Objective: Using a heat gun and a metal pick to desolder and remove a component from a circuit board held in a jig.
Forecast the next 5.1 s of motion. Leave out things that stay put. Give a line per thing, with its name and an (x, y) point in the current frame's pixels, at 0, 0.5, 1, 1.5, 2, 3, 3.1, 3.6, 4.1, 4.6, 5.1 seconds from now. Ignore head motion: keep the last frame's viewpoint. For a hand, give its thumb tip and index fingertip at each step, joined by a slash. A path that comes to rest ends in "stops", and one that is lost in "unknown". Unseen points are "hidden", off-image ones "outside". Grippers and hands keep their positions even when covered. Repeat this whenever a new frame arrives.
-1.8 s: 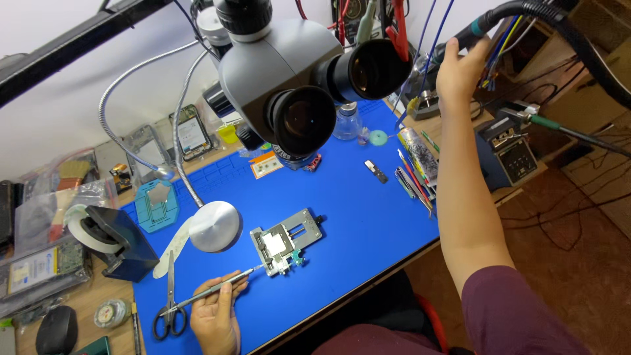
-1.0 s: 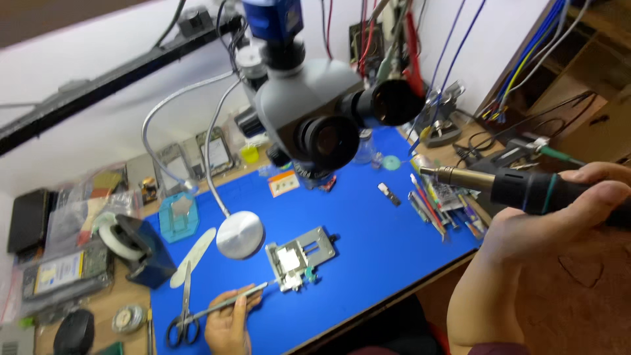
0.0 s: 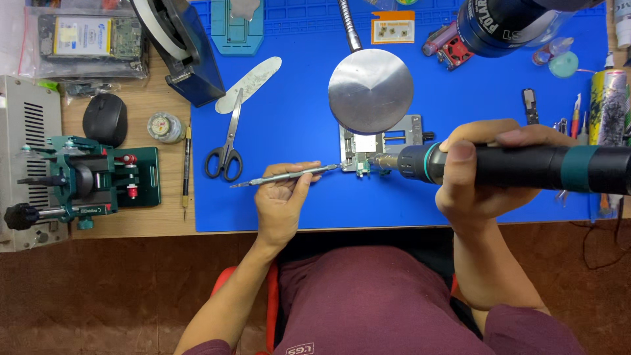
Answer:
black and teal heat gun: (503, 167) (484, 159) (465, 149) (479, 148) (466, 150) (474, 144) (472, 143) (489, 146) stops
silver metal pick: (286, 177) (287, 177) (287, 176) (291, 172) (290, 164) (292, 168) stops
left hand: (310, 177)/(303, 168) (310, 177)/(305, 168) (309, 178)/(305, 167) (310, 175)/(303, 164) (302, 166)/(300, 157) (304, 169)/(301, 162) (305, 171)/(302, 162) stops
right hand: (464, 139)/(515, 139) (451, 135)/(497, 131) (430, 129)/(474, 123) (445, 129)/(491, 115) (431, 131)/(471, 121) (439, 125)/(476, 115) (437, 124)/(475, 114) (451, 128)/(440, 138) stops

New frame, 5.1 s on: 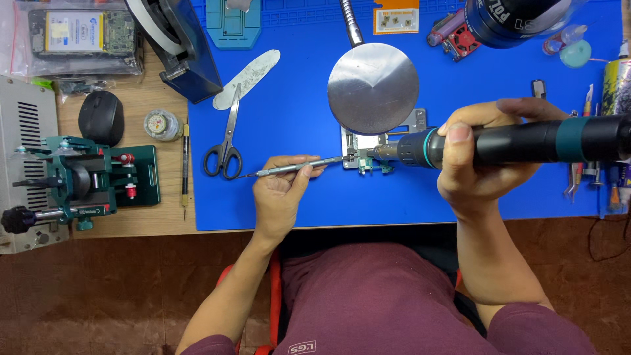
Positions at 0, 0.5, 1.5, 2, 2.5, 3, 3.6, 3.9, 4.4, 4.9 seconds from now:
black and teal heat gun: (498, 144) (495, 143) (477, 149) (469, 148) (485, 146) (495, 145) stops
right hand: (459, 126)/(446, 138) (456, 126)/(445, 135) (442, 129)/(432, 147) (433, 129)/(472, 110) (449, 127)/(437, 143) (456, 126)/(445, 140) stops

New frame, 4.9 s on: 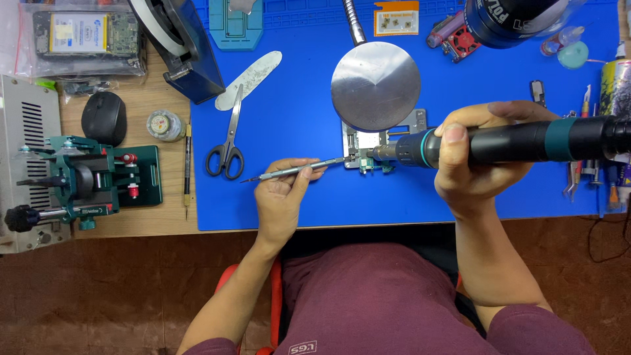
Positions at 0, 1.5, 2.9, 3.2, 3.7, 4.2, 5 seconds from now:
black and teal heat gun: (492, 144) (488, 146) (479, 149) (483, 148) (494, 146) stops
right hand: (454, 126)/(445, 137) (451, 126)/(438, 140) (444, 131)/(433, 144) (448, 130)/(440, 143) (457, 126)/(489, 112) (456, 127)/(454, 138) (456, 127)/(453, 140)

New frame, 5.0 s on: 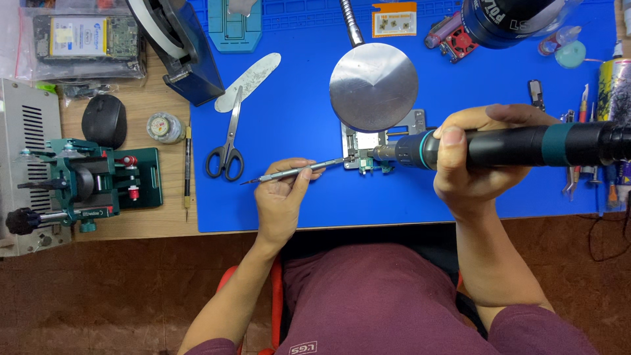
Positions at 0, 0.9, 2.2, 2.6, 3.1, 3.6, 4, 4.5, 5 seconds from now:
black and teal heat gun: (491, 147) (491, 148) (492, 150) (493, 149) (493, 150) (494, 151) (494, 151) (498, 151) (527, 153)
left hand: (308, 172)/(307, 164) (309, 172)/(308, 163) (309, 172)/(306, 163) (309, 172)/(307, 163) (309, 172)/(306, 163) (309, 171)/(306, 163) (309, 171)/(307, 163) (312, 171)/(311, 161) (319, 175)/(319, 168)
right hand: (453, 127)/(451, 141) (453, 128)/(454, 142) (455, 129)/(454, 148) (456, 130)/(451, 151) (456, 131)/(451, 155) (457, 130)/(459, 141) (457, 129)/(458, 153) (461, 129)/(455, 151) (493, 128)/(541, 115)

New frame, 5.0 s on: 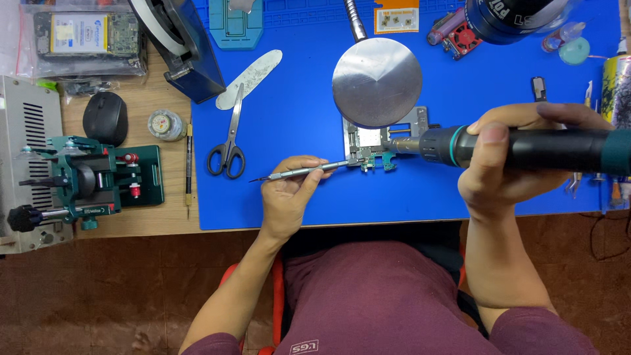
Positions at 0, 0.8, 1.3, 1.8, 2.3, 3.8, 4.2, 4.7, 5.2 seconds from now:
black and teal heat gun: (530, 149) (535, 151) (513, 153) (522, 152) (529, 153) (490, 153) (491, 154) (483, 154) (484, 153)
left hand: (321, 173)/(320, 165) (310, 168)/(307, 160) (312, 167)/(310, 158) (318, 168)/(317, 159) (323, 176)/(321, 168) (309, 168)/(307, 162) (310, 169)/(308, 162) (314, 175)/(315, 167) (316, 174)/(317, 168)
right hand: (496, 124)/(545, 111) (502, 124)/(554, 112) (479, 128)/(530, 116) (482, 127)/(523, 116) (494, 126)/(550, 111) (455, 129)/(473, 122) (456, 128)/(506, 111) (446, 130)/(489, 117) (449, 130)/(468, 123)

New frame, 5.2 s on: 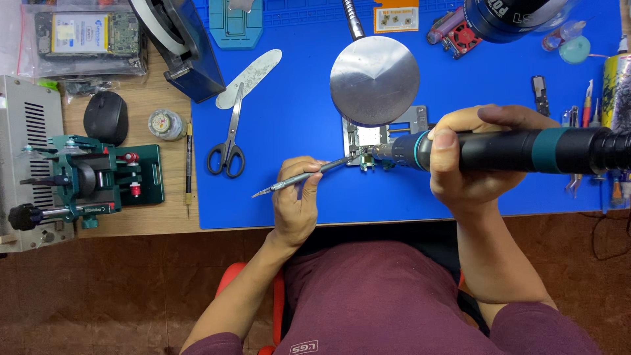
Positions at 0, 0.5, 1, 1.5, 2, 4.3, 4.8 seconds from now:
black and teal heat gun: (483, 151) (484, 150) (488, 150) (497, 150) (509, 151) hidden hidden
silver metal pick: (304, 176) (304, 176) (304, 175) (305, 175) (309, 174) (288, 160) (289, 160)
left hand: (316, 173)/(317, 167) (316, 173)/(317, 167) (316, 172)/(317, 166) (317, 171)/(318, 166) (324, 170)/(325, 165) (284, 158)/(287, 154) (290, 157)/(294, 152)
right hand: (449, 128)/(467, 121) (450, 126)/(455, 131) (452, 126)/(487, 112) (466, 126)/(498, 114) (474, 128)/(466, 142) unknown

